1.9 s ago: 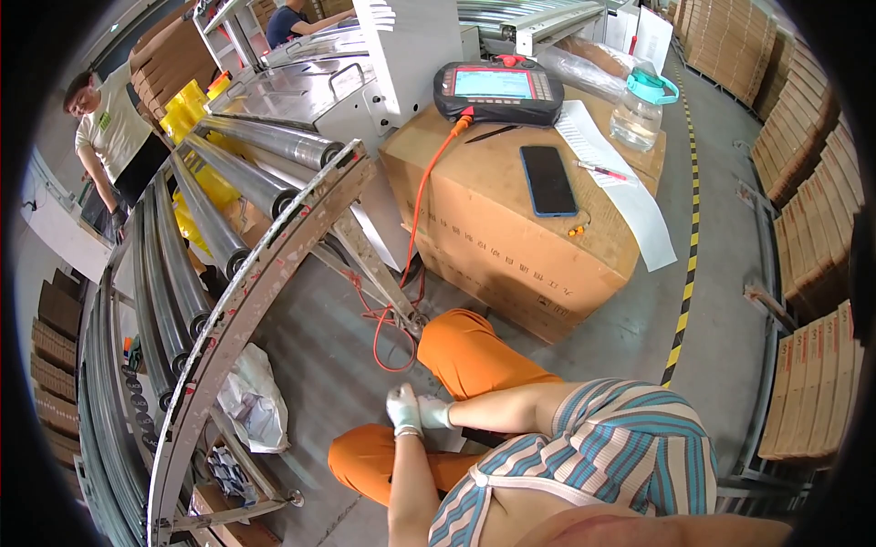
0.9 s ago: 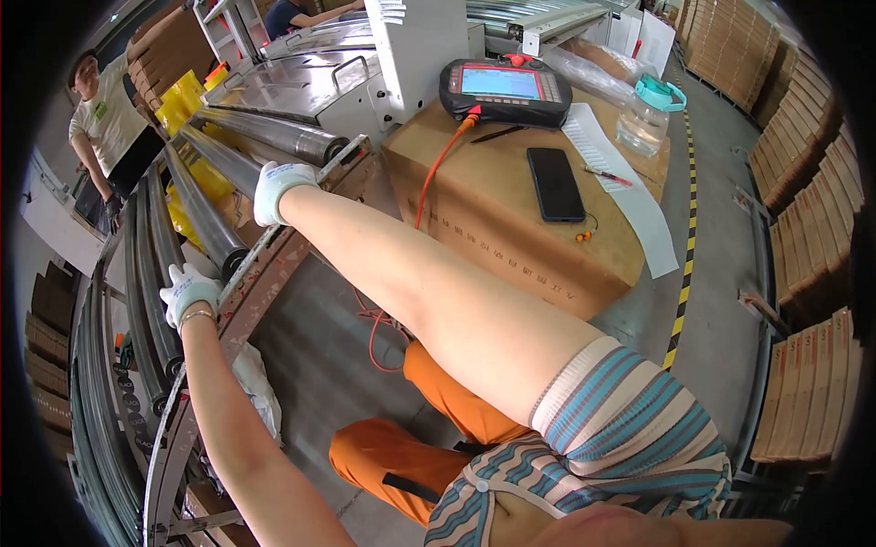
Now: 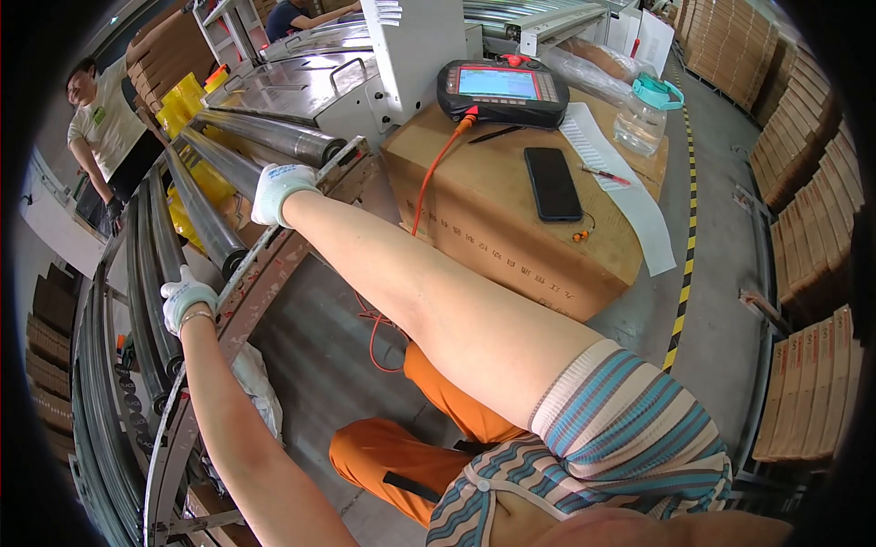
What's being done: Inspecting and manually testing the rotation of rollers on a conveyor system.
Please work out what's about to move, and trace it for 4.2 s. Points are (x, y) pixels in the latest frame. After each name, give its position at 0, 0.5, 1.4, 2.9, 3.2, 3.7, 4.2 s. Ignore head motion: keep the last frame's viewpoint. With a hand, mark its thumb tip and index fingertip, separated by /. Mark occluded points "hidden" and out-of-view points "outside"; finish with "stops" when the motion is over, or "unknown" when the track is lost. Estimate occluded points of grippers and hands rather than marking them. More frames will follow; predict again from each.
left hand: (197, 294)/(178, 268) (195, 291)/(179, 268) (207, 288)/(195, 274) (215, 281)/(214, 278) unknown
right hand: (262, 209)/(278, 179) (256, 208)/(275, 187) (262, 207)/(272, 193) stops

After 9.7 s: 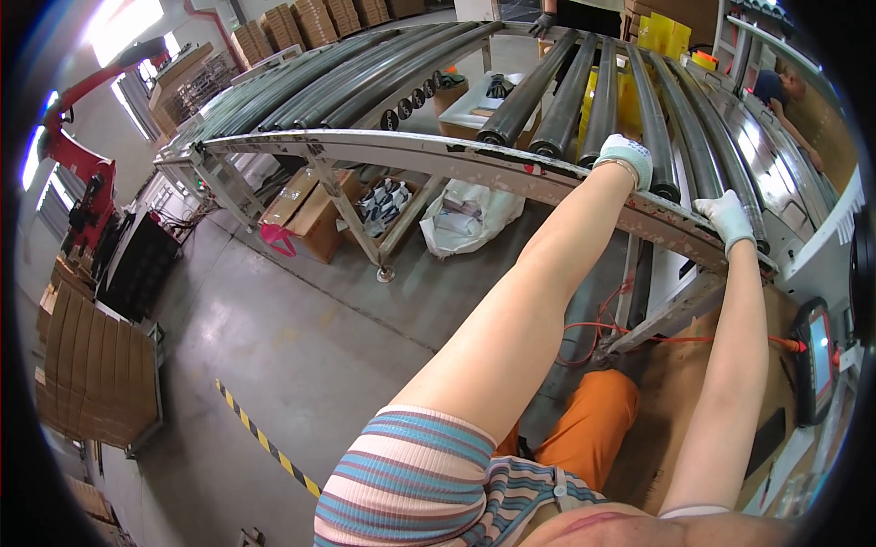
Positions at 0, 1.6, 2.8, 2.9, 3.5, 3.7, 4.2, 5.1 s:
steel conveyor roller: (605, 96) (627, 94) (620, 97) (618, 97) (615, 112) (615, 112) (615, 112) (626, 98)
steel conveyor roller: (693, 126) (712, 141) (708, 140) (708, 141) (704, 133) (702, 140) (707, 138) (704, 153)
left hand: (640, 177)/(635, 171) (616, 164)/(613, 161) (623, 158)/(619, 155) (621, 158)/(618, 155) (810, 236)/(811, 230) (797, 473)/(803, 463) (786, 233)/(783, 227) (630, 162)/(619, 144)

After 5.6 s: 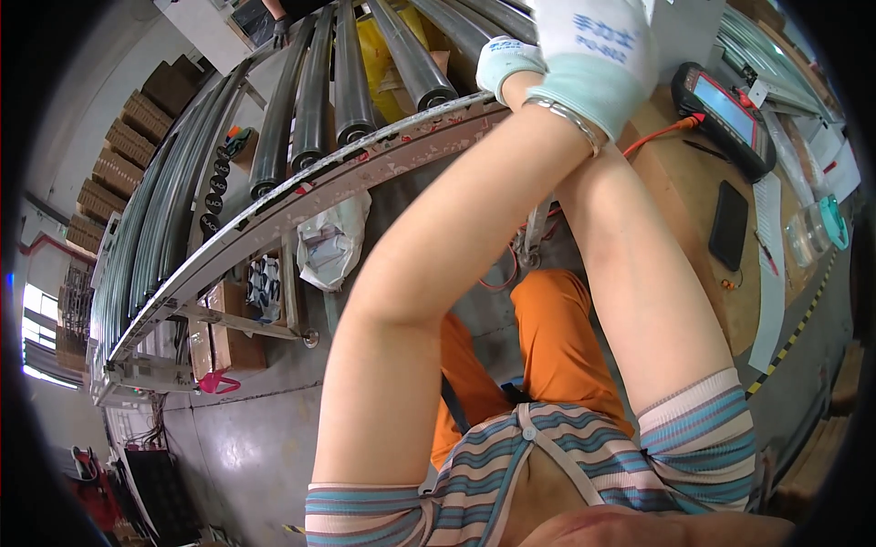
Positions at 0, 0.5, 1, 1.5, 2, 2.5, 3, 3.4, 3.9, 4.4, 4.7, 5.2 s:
steel conveyor roller: (350, 68) (350, 68) (339, 55) (339, 55) (333, 46) (329, 45) (338, 44) stops
steel conveyor roller: (458, 27) (455, 29) (456, 28) (447, 25) (440, 15) (436, 8) stops
left hand: (628, 5)/outside (436, 43)/(420, 42) (396, 98)/(380, 93) (372, 101)/(341, 96) (372, 97)/(345, 89) (380, 97)/(357, 83) (380, 104)/(346, 86) (391, 103)/(356, 89) (385, 103)/(358, 92) (382, 107)/(344, 91) (386, 96)/(362, 88) (384, 92)/(355, 88)
right hand: (499, 70)/(503, 58) (491, 68)/(499, 60) (491, 76)/(502, 66) (490, 75)/(505, 64) (484, 61)/(510, 48) (490, 51)/(518, 35) (482, 53)/(511, 39) (418, 84)/(454, 45) (435, 78)/(447, 44) (415, 96)/(431, 51) (425, 85)/(433, 57) (417, 86)/(436, 54)

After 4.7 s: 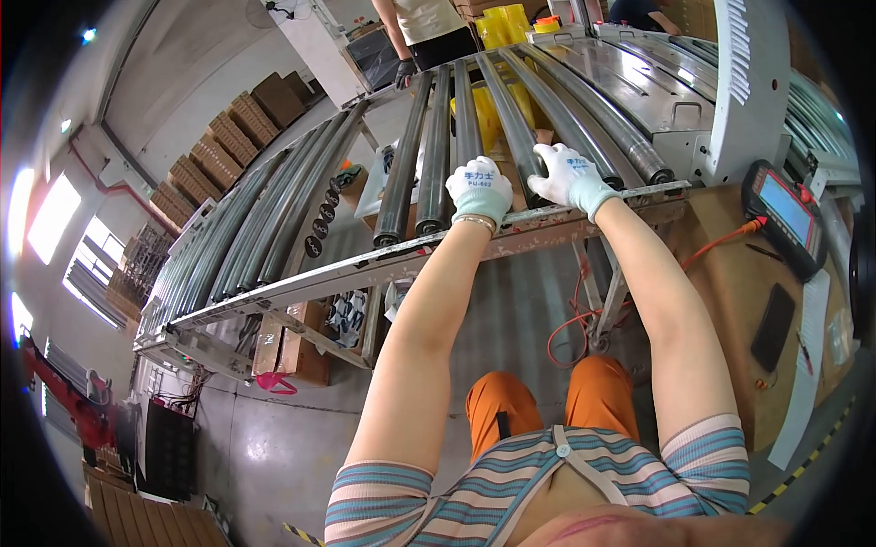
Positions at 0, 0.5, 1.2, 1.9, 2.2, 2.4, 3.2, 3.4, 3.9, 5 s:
left hand: (500, 180)/(481, 168) (499, 176)/(475, 166) (497, 182)/(473, 168) (497, 190)/(469, 164) (493, 185)/(464, 164) (488, 178)/(465, 166) (496, 183)/(462, 170) (494, 181)/(465, 170) (490, 187)/(458, 169) (493, 182)/(458, 167)
right hand: (535, 178)/(544, 151) (529, 178)/(546, 149) (526, 179)/(544, 152) (527, 185)/(544, 151) (546, 167)/(552, 156) (559, 163)/(577, 146) (583, 153)/(596, 139) (580, 153)/(588, 143) (574, 161)/(589, 147) (574, 163)/(589, 145)

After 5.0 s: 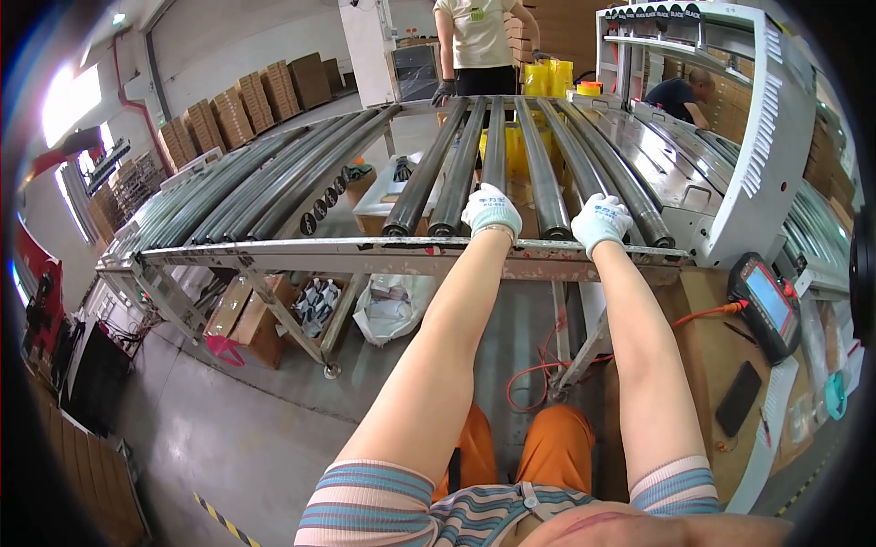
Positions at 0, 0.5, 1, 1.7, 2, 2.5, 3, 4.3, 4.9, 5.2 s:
steel conveyor roller: (578, 155) (577, 157) (577, 156) (586, 174) (586, 174) (586, 174) (586, 174) (586, 174) (579, 164) (580, 164)
right hand: (586, 214)/(603, 202) (585, 213)/(598, 204) (582, 202)/(593, 195) (790, 256)/(825, 200) (801, 272)/(839, 222) (790, 274)/(826, 228) unknown

